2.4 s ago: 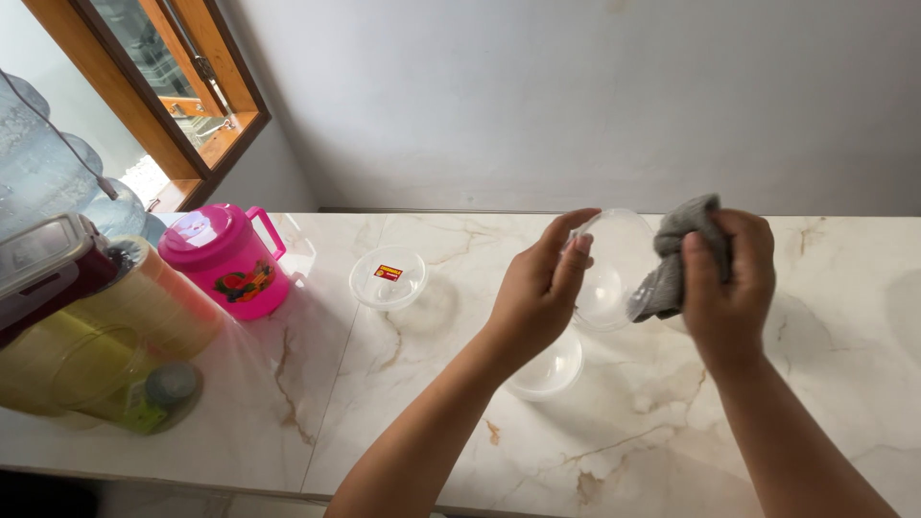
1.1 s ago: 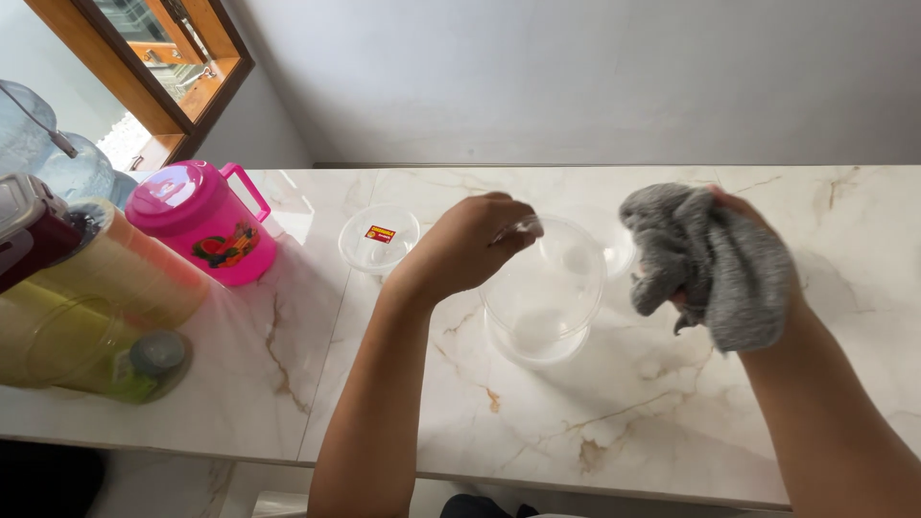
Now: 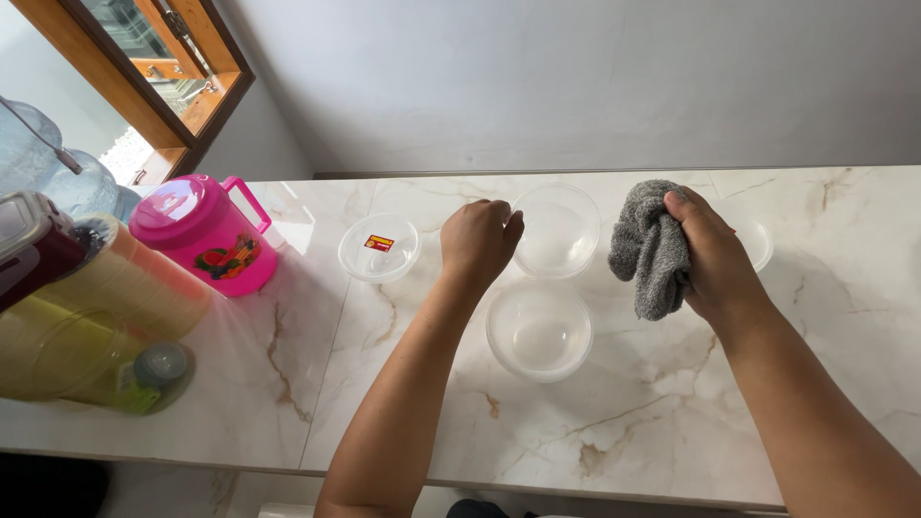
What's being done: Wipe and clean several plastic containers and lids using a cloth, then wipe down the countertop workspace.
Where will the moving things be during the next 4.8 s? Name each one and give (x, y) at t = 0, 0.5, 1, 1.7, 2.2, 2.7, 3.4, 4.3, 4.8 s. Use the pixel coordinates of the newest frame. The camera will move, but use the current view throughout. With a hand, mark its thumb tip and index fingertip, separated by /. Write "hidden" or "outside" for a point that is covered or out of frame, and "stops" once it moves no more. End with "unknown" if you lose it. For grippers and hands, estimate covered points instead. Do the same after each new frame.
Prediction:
gray cloth: (652, 248) (647, 254) (641, 253) (638, 258) (680, 261) (640, 293) (696, 269) (670, 253) (658, 245)
clear plastic container: (554, 230) (576, 224) (640, 245) (626, 263) (596, 268) (642, 314) (544, 313) (541, 336) (541, 336)
clear plastic container: hidden (516, 246) (516, 246) (516, 246) (516, 246) (516, 246) (516, 246) (527, 241) (594, 234)
left hand: (514, 217)/(499, 237) (538, 200)/(524, 210) (656, 280)/(650, 199) (652, 278)/(633, 221) (559, 248)/(597, 187) (612, 255)/(623, 238) (518, 282)/(524, 270) (490, 227)/(475, 248) (565, 224)/(554, 203)
right hand: (679, 200)/(650, 198) (673, 210)/(645, 207) (640, 267)/(657, 229) (620, 273)/(621, 278) (717, 227)/(705, 190) (677, 238)/(646, 237) (714, 220)/(683, 217) (690, 219)/(669, 215) (632, 250)/(661, 226)

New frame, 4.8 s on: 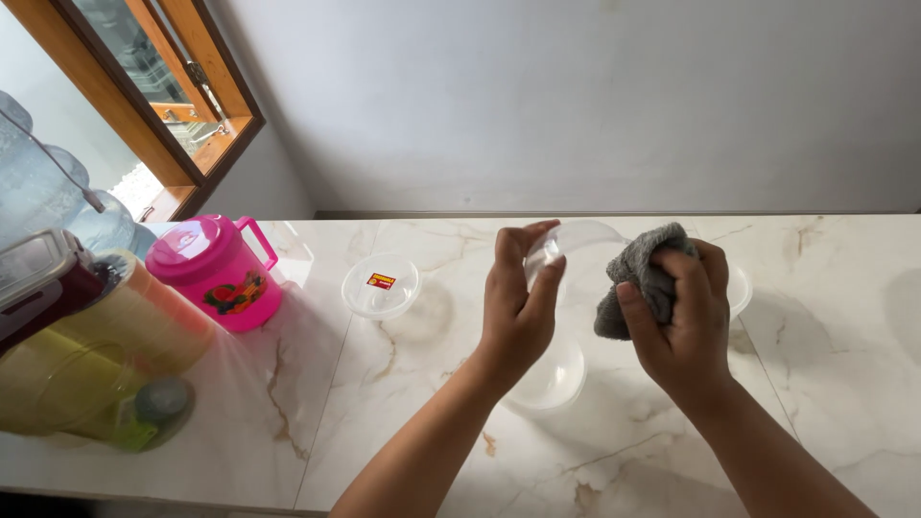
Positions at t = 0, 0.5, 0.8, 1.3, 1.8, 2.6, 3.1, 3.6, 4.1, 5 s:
gray cloth: (643, 276) (611, 309) (630, 366) (666, 289) (629, 334) (691, 293) (686, 292) (683, 288) (656, 289) (618, 310)
clear plastic container: (578, 266) (644, 294) (635, 312) (624, 310) (629, 337) (521, 347) (542, 365) stops
clear plastic container: hidden (518, 294) (518, 294) (518, 294) (518, 294) (518, 294) (518, 294) (518, 294) (526, 268) (673, 288)
left hand: (557, 258)/(546, 239) (617, 308)/(610, 260) (605, 298)/(608, 265) (569, 305)/(594, 230) (566, 315)/(607, 219) (509, 313)/(523, 293) (537, 272)/(530, 259) (507, 251)/(504, 249) (489, 247)/(484, 254) (632, 313)/(617, 240)
right hand: (620, 282)/(645, 259) (598, 341)/(594, 311) (626, 376)/(597, 372) (729, 262)/(698, 236) (678, 266)/(642, 278) (702, 252)/(669, 264) (701, 248)/(667, 258) (703, 243)/(670, 251) (691, 241)/(652, 242) (606, 331)/(590, 321)

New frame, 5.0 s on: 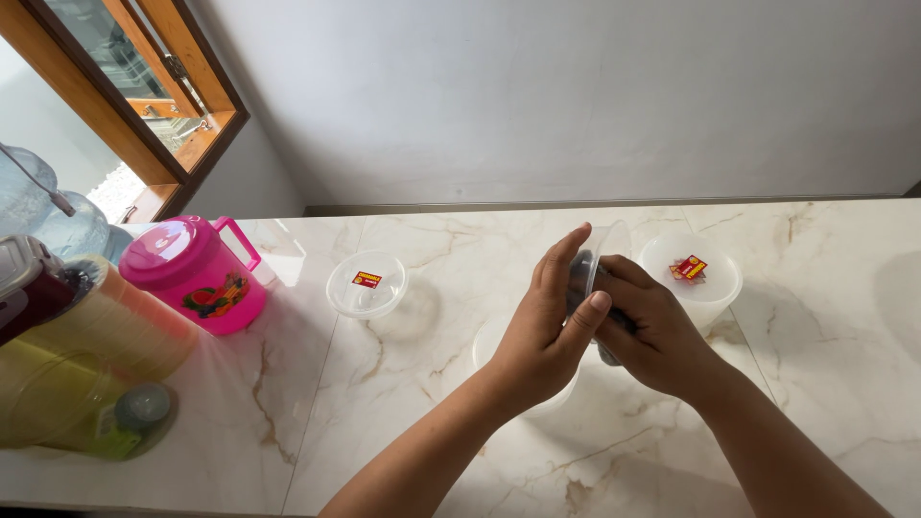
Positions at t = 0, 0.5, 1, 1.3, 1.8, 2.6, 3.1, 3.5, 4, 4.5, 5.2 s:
gray cloth: (597, 295) (620, 266) (718, 231) (776, 218) (747, 209) (613, 299) (668, 272) (739, 222) (774, 246) (667, 321) (696, 304)
clear plastic container: (597, 273) (599, 275) (539, 352) (514, 369) (514, 369) (514, 369) (514, 369) hidden hidden hidden hidden
clear container with red label: (367, 285) (367, 285) (367, 285) (367, 285) (383, 277) (612, 269) (601, 299) (525, 335) (540, 344) (496, 270) (490, 263)
stack of clear containers: (524, 371) (524, 371) (524, 371) (524, 371) (524, 371) (524, 371) (524, 371) (524, 371) (535, 362) (498, 283) (487, 287)
stack of labeled plastic lids: (691, 278) (691, 278) (691, 278) (691, 278) (691, 278) (691, 278) (691, 278) (691, 278) (691, 278) (585, 336) (598, 305)
left hand: (605, 298)/(590, 223) (604, 310)/(586, 233) (518, 295)/(543, 291) (501, 290)/(514, 270) (382, 282)/(345, 279) (596, 310)/(593, 232) (573, 272)/(575, 238) (508, 291)/(507, 290) (533, 339)/(520, 301) (495, 274)/(479, 215) (607, 317)/(568, 309)
right hand: (586, 316)/(570, 307) (605, 274)/(605, 253) (741, 221)/(749, 194) (789, 181)/(796, 169) (744, 176)/(759, 157) (592, 316)/(593, 298) (664, 256)/(673, 234) (774, 193)/(777, 178) (755, 194)/(776, 196) (612, 322)/(608, 287) (658, 283)/(652, 282)

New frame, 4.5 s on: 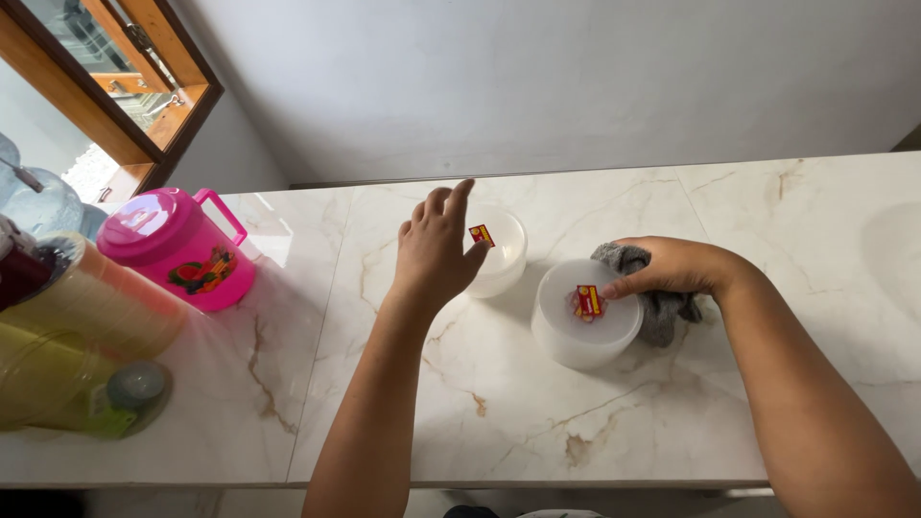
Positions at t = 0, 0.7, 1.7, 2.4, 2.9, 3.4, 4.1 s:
gray cloth: (655, 299) (683, 284) (558, 239) (566, 275) (843, 306) (591, 442) outside
stack of clear containers: (491, 258) (478, 262) (478, 262) (475, 264) (517, 247) (674, 265) outside
stack of labeled plastic lids: (586, 312) (604, 280) (460, 223) (460, 223) (522, 202) (742, 216) outside
left hand: (486, 249)/(470, 188) (598, 294)/(558, 286) (452, 208)/(450, 211) (447, 203)/(422, 201) (490, 197)/(490, 195) (678, 208)/(666, 203) outside/(912, 272)
right hand: (601, 300)/(598, 265) (647, 262)/(640, 260) (527, 186)/(536, 208) (533, 286)/(530, 259) (788, 307)/(802, 279) (569, 471)/(572, 426) (913, 489)/(919, 443)

